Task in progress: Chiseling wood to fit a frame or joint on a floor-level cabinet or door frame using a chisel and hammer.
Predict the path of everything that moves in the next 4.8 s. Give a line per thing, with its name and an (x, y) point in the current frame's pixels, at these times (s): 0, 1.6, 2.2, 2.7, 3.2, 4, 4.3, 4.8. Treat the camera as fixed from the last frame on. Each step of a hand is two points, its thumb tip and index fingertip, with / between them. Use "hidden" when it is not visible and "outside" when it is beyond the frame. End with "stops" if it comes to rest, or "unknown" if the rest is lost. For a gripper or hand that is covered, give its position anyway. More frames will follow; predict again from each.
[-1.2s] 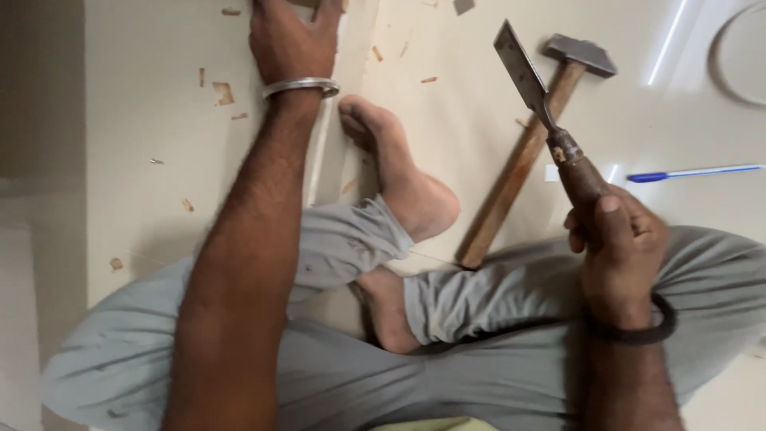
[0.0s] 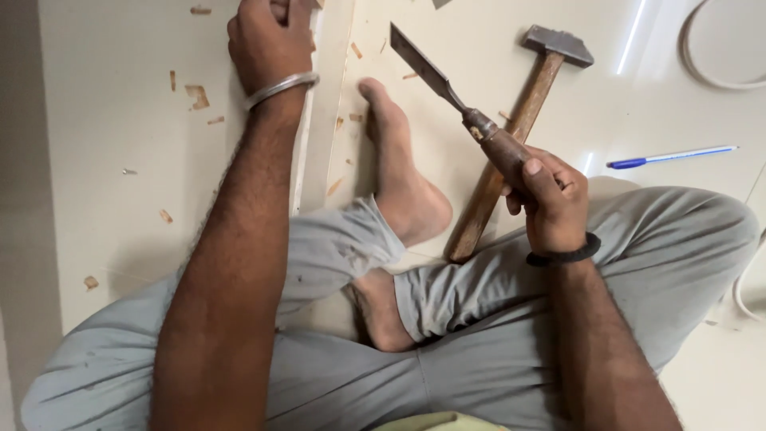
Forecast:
wood-handled chisel: (475, 121) (461, 50) (532, 74) (459, 39) (442, 35) (455, 23) (459, 25) (470, 24)
wood-handled hammer: (512, 141) (512, 141) (512, 141) (503, 168) (506, 235) (500, 219) (469, 218) (543, 225)
left hand: outside/(295, 24) (524, 69)/(513, 63) (523, 52)/(513, 47) (503, 38)/(499, 22) (509, 30)/(501, 18) (525, 13)/outside (519, 18)/(506, 3) (530, 21)/(517, 7)

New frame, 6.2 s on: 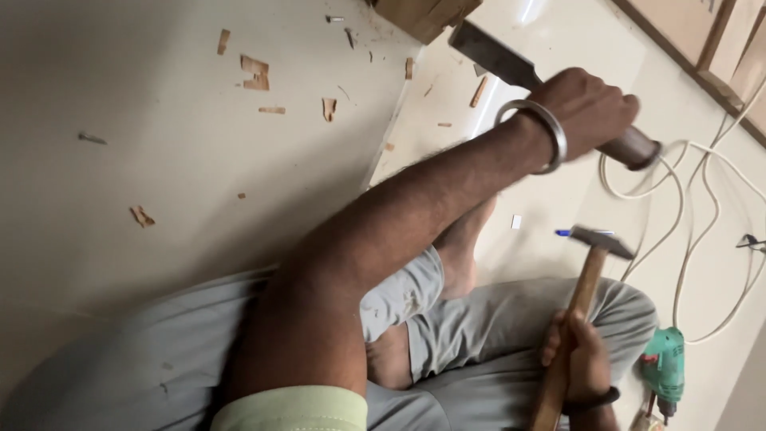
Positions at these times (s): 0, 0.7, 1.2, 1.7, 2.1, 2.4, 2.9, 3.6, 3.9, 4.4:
wood-handled chisel: (551, 93) (540, 137) (554, 151) (555, 144) (524, 99) (529, 93) (534, 88) (533, 95) (538, 94) (563, 125)
wood-handled hammer: (574, 323) (561, 305) (561, 306) (560, 308) (549, 327) (569, 334) (566, 322) (534, 305) (543, 299) (537, 318)
left hand: (604, 121)/(609, 107) (563, 161)/(602, 135) (530, 143)/(558, 135) (527, 146)/(543, 139) (536, 138)/(553, 133) (540, 142)/(555, 139) (548, 137)/(557, 134) (554, 140)/(572, 133) (564, 138)/(581, 132) (579, 190)/(597, 176)
right hand: (579, 315)/(557, 319) (565, 291)/(544, 297) (566, 287)/(542, 293) (567, 288)/(542, 292) (558, 317)/(540, 307) (593, 307)/(574, 306) (579, 287)/(561, 288) (552, 287)/(533, 295) (559, 284)/(540, 288) (541, 298)/(523, 301)

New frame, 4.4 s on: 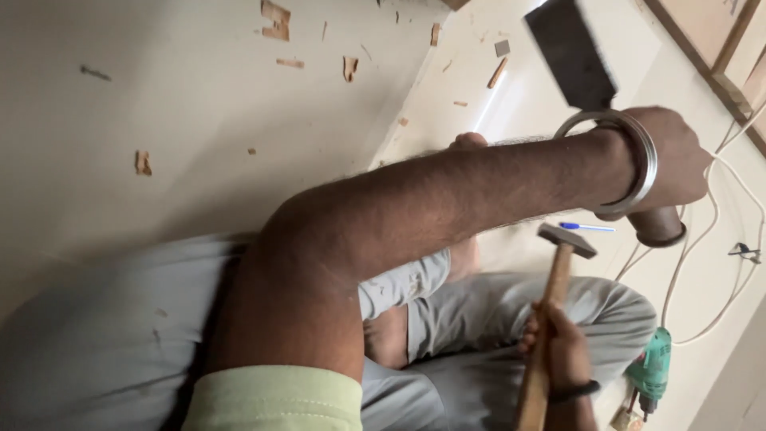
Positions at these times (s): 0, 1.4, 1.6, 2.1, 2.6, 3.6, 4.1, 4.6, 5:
wood-handled chisel: (607, 122) (567, 180) (567, 182) (588, 141) (544, 45) (549, 52) (553, 53) (556, 53) (568, 49)
wood-handled hammer: (548, 323) (519, 273) (519, 273) (519, 273) (519, 273) (519, 273) (500, 261) (547, 288) (542, 278)
left hand: (616, 196)/(638, 182) outside outside (547, 131)/(614, 115) (574, 130)/(571, 110) (550, 117)/(557, 105) (540, 114)/(554, 100) (550, 110)/(561, 103) (564, 103)/(576, 95)
right hand: (554, 303)/(534, 304) (560, 248)/(546, 214) (559, 249)/(546, 217) (588, 231)/(569, 195) (586, 135)/(565, 130) (587, 155)/(575, 145) (505, 235)/(497, 241) (581, 251)/(559, 246) (574, 246)/(561, 242)

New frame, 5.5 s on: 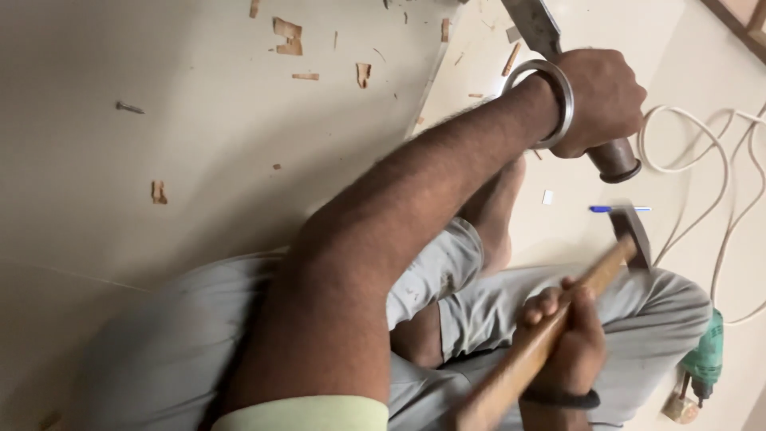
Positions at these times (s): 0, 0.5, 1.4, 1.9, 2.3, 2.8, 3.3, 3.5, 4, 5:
wood-handled chisel: (565, 72) (563, 72) (571, 65) (570, 61) (573, 61) (562, 67) (552, 88) (651, 138) outside (557, 60)
wood-handled hammer: (563, 317) (599, 330) (575, 299) (576, 295) (598, 288) (563, 322) (543, 308) (520, 289) stops
left hand: (573, 129)/(590, 120) (567, 122)/(583, 118) (575, 122)/(591, 119) (575, 119)/(593, 116) (578, 116)/(591, 112) (573, 124)/(601, 115) (601, 148)/(616, 130) (570, 163)/(578, 122) (546, 148)/(542, 89) (595, 133)/(597, 84)
right hand: (582, 284)/(562, 280) (635, 299)/(614, 293) (603, 272)/(585, 269) (601, 275)/(584, 270) (610, 277)/(592, 263) (568, 303)/(557, 296) (548, 284)/(533, 284) (564, 252)/(567, 255) outside/(435, 10) (605, 107)/(578, 95)

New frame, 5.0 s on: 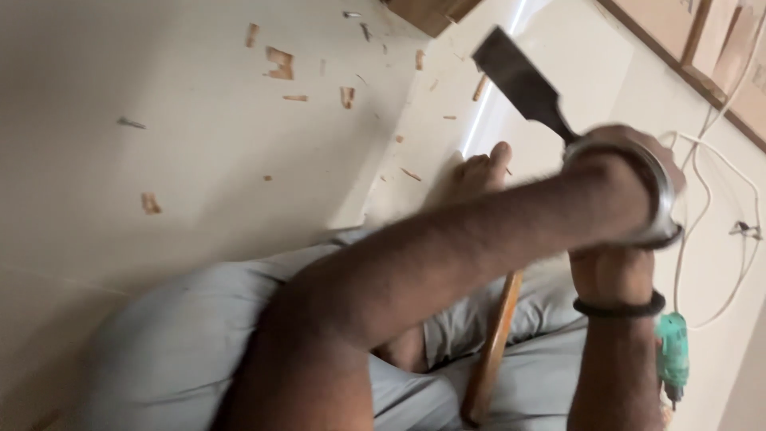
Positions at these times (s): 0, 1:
left hand: (607, 223)/(611, 176) (597, 198)/(603, 179)
right hand: (614, 196)/(589, 178) (595, 223)/(591, 205)

